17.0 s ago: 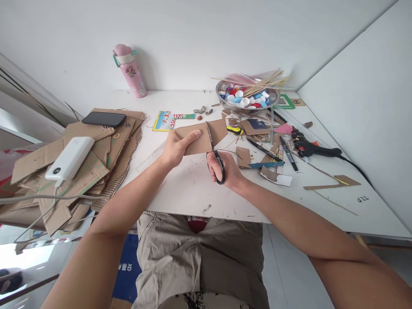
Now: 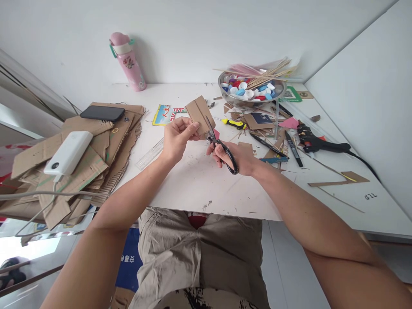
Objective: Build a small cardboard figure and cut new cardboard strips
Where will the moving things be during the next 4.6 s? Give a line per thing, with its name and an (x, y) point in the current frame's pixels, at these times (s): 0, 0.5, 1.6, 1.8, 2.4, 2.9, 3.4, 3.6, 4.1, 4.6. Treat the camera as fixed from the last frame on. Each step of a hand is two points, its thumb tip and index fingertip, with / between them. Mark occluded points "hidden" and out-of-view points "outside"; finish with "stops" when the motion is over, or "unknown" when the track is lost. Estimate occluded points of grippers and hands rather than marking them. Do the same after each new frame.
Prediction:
black scissors: (218, 145) (216, 145) (216, 146) (217, 147) (220, 147) (220, 146) (228, 137) (243, 125) (249, 132) hidden
pink-backed cardboard piece: (197, 118) (197, 116) (196, 127) (198, 129) (203, 133) (204, 135) (214, 123) (231, 111) (224, 120) (215, 134)
pink-backed cardboard strip: (205, 112) (204, 112) (204, 121) (206, 124) (212, 127) (212, 129) (223, 118) (240, 107) hidden hidden
left hand: (204, 119)/(187, 128) (203, 118)/(187, 128) (203, 129)/(196, 134) (205, 133)/(199, 138) (211, 139)/(204, 142) (216, 141)/(206, 145) (226, 131)/(211, 136) (236, 119)/(228, 125) (228, 122)/(224, 129) (221, 128)/(214, 141)
right hand: (212, 144)/(214, 157) (199, 141)/(218, 157) (193, 144)/(221, 158) (195, 146)/(224, 160) (199, 145)/(222, 161) (196, 147)/(222, 160) (209, 131)/(227, 154) (233, 118)/(238, 146) (234, 135)/(249, 142) (217, 132)/(220, 134)

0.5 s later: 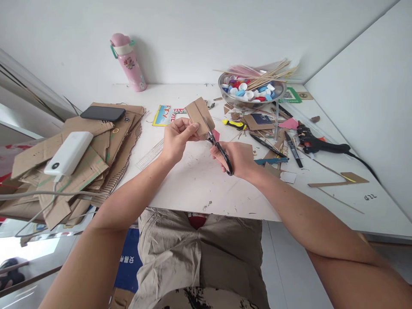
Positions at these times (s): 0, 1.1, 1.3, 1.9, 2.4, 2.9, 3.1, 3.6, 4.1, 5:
black scissors: (216, 146) (216, 147) (217, 148) (221, 147) (220, 146) (228, 138) (243, 125) (249, 133) hidden hidden
pink-backed cardboard piece: (197, 117) (196, 127) (198, 129) (203, 134) (204, 136) (214, 124) (231, 111) (224, 120) (215, 134) (196, 112)
pink-backed cardboard strip: (205, 112) (204, 122) (207, 125) (212, 128) (212, 129) (224, 119) (240, 107) hidden hidden hidden
pink triangular cardboard scrap: (216, 135) (216, 135) (216, 135) (216, 135) (216, 135) (216, 135) (216, 135) (216, 135) (221, 131) (226, 128)
left hand: (203, 118)/(187, 128) (204, 129)/(196, 134) (206, 133)/(199, 139) (212, 139)/(204, 142) (216, 142)/(206, 146) (226, 131)/(212, 137) (236, 119)/(228, 125) (229, 123)/(224, 129) (221, 129)/(214, 141) (198, 104)/(194, 121)
right hand: (200, 142)/(218, 158) (194, 144)/(222, 158) (195, 146)/(224, 161) (199, 146)/(222, 161) (196, 148)/(222, 161) (209, 131)/(227, 155) (233, 119)/(238, 146) (234, 136)/(249, 142) (217, 133)/(220, 135) (227, 131)/(221, 132)

